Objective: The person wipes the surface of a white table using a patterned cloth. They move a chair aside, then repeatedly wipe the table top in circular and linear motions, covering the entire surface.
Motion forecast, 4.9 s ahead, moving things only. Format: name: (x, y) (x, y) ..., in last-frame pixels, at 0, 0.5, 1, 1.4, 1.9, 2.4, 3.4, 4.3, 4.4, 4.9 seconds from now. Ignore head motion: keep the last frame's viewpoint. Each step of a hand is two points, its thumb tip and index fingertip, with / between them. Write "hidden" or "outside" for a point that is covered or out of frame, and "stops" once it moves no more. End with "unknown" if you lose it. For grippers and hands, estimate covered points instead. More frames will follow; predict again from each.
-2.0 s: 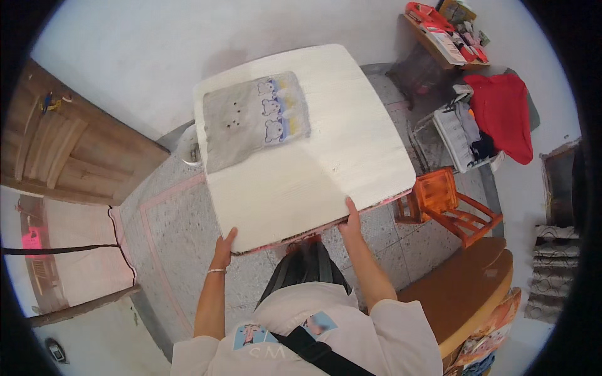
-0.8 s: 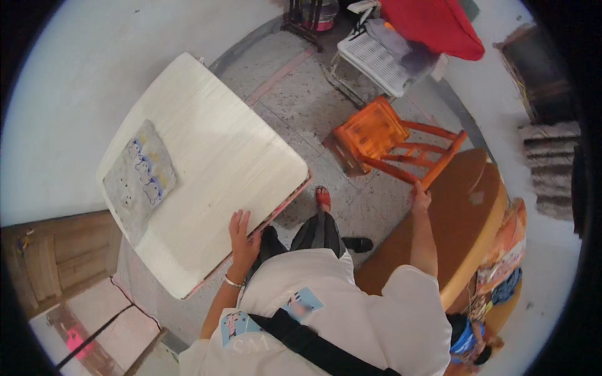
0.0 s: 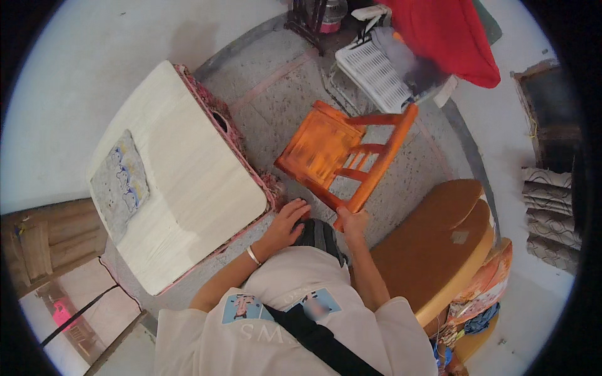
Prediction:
grey towel with bear pattern: (119, 183) (119, 183) (119, 183) (119, 183) (119, 183) (119, 183) (181, 191) (184, 206) (209, 202) (198, 228)
orange wooden chair: (339, 155) (299, 119) (310, 103) (338, 93) (334, 91) (334, 91) hidden hidden hidden hidden
left hand: (301, 226)/(309, 207) (284, 203)/(287, 187) (303, 184)/(296, 170) (305, 190)/(294, 181) (275, 199)/(264, 190) (236, 203)/(222, 202) (223, 229)/(217, 259) (217, 247)/(210, 263) (220, 254)/(214, 269) (244, 242)/(236, 238)
right hand: (339, 208)/(346, 203) (347, 141)/(345, 130) (367, 105)/(360, 99) (396, 95)/(393, 91) (350, 76)/(351, 63) (185, 161)/(174, 160) (195, 190)/(182, 208) (184, 222)/(173, 233) (218, 213)/(203, 230) (203, 241)/(194, 251)

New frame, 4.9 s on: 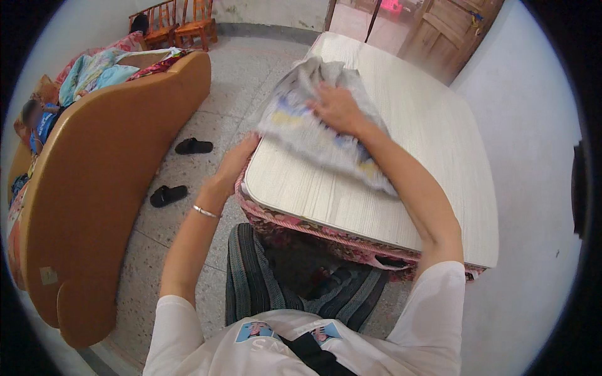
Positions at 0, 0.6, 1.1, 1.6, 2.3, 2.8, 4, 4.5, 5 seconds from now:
grey towel with bear pattern: (322, 122) (341, 105) (398, 197) (359, 208) (400, 173) (426, 220) (370, 108) (344, 57) (329, 34)
left hand: (255, 132)/(270, 137) (260, 139)/(265, 126) (278, 149)/(272, 119) (280, 148)/(277, 126) (296, 156)/(298, 125) (354, 218)/(353, 160) (338, 82)/(338, 78) (317, 18)/(337, 15) (277, 2)/outside
right hand: (307, 103)/(310, 89) (329, 89)/(332, 85) (403, 196)/(399, 174) (349, 203)/(344, 178) (405, 159)/(412, 136) (473, 195)/(463, 177) (489, 178)/(466, 174) (422, 180)/(419, 181) (419, 184)/(417, 162)

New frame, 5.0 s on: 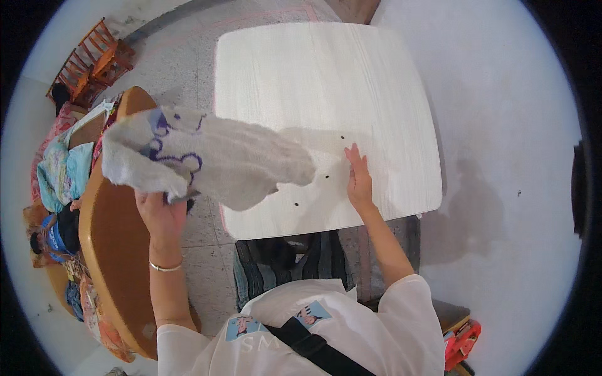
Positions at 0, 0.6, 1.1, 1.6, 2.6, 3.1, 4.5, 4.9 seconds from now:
grey towel with bear pattern: (205, 158) (138, 162) (203, 172) (298, 250) (358, 207) (373, 170) (323, 83) (327, 70)
bunch of small dark seeds: (326, 173) (326, 173) (326, 173) (326, 173) (326, 173) (326, 173) hidden (309, 79)
left hand: (159, 177)/(151, 160) (124, 177)/(125, 159) (179, 165)/(187, 144) (209, 167)/(225, 163) (226, 53)/(225, 50) (220, 46)/(220, 49) (299, 22)/(308, 30) (311, 19)/(321, 32)
right hand: (352, 167)/(346, 151) (353, 163)/(369, 148) (224, 205)/(240, 179) (288, 245)/(310, 260) (350, 203)/(367, 218) (358, 172)/(377, 182) (309, 78)/(326, 85) (311, 79)/(333, 67)

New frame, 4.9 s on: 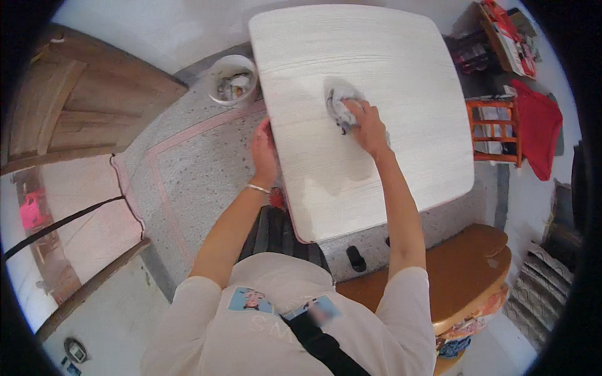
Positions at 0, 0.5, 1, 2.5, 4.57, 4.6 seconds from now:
grey towel with bear pattern: (344, 107) (392, 138) (320, 126) (322, 114) (336, 167) (329, 161)
bunch of small dark seeds: (341, 128) (336, 142) (304, 142) hidden hidden hidden
left hand: (260, 129)/(271, 117) (260, 127)/(272, 114) (275, 133)/(273, 120) (210, 70)/(211, 62) (277, 132)/(296, 136) (277, 136)/(296, 138)
right hand: (355, 125)/(344, 100) (385, 159)/(396, 138) (311, 153)/(321, 124) (315, 128)/(329, 115) (373, 225)/(384, 212) (371, 209)/(387, 202)

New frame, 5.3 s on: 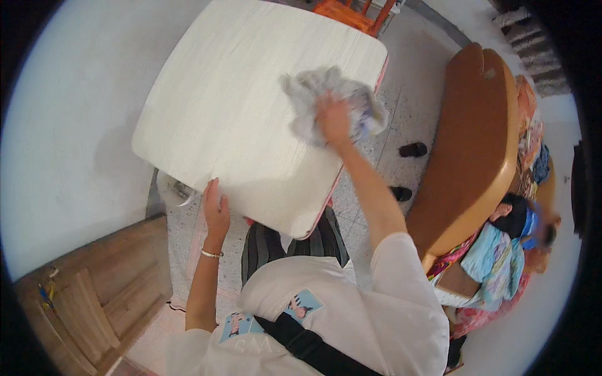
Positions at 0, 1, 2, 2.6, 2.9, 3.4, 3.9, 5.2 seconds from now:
grey towel with bear pattern: (332, 106) (323, 133) (303, 36) (288, 32) (212, 20) (278, 38) (227, 68) (292, 48)
left hand: (222, 198)/(216, 182) (274, 195)/(242, 183) (332, 124)/(308, 130) (338, 121)/(314, 129) (353, 128)/(356, 155) (357, 105)/(366, 131) (358, 108)/(367, 132) (362, 103)/(366, 130)
right hand: (321, 111)/(319, 97) (321, 159)/(308, 150) (304, 46)/(294, 45) (300, 41)/(289, 42) (217, 23)/(207, 25) (292, 35)/(282, 44) (249, 71)/(239, 81) (294, 45)/(305, 51)

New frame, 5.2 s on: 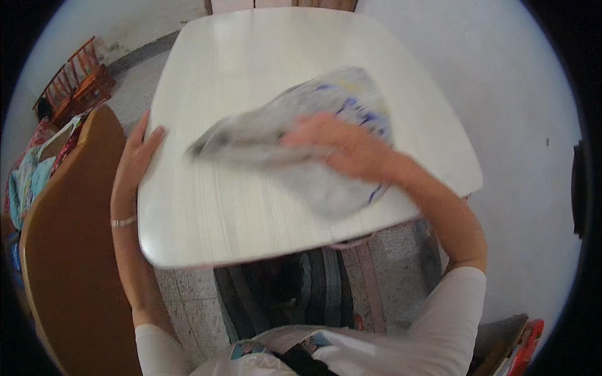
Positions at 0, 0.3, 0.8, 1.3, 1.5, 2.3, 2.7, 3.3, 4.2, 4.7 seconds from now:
grey towel with bear pattern: (310, 136) (425, 122) (440, 143) (352, 180) (438, 146) (235, 180) (217, 113) (374, 100) (358, 105) (446, 124)
left hand: (164, 127)/(155, 113) (168, 120)/(153, 106) (160, 131)/(151, 116) (154, 129)/(146, 114) (129, 194)/(125, 176) (230, 344)/(238, 342) (241, 356)/(248, 349) (157, 172)/(151, 143) unknown
right hand: (315, 156)/(286, 144) (405, 125)/(400, 103) (431, 145)/(425, 125) (345, 187)/(329, 162) (432, 149)/(424, 130) (228, 204)/(201, 183) (196, 134)/(184, 117) (356, 105)/(345, 89) (335, 112)/(330, 91) (441, 123)/(439, 109)

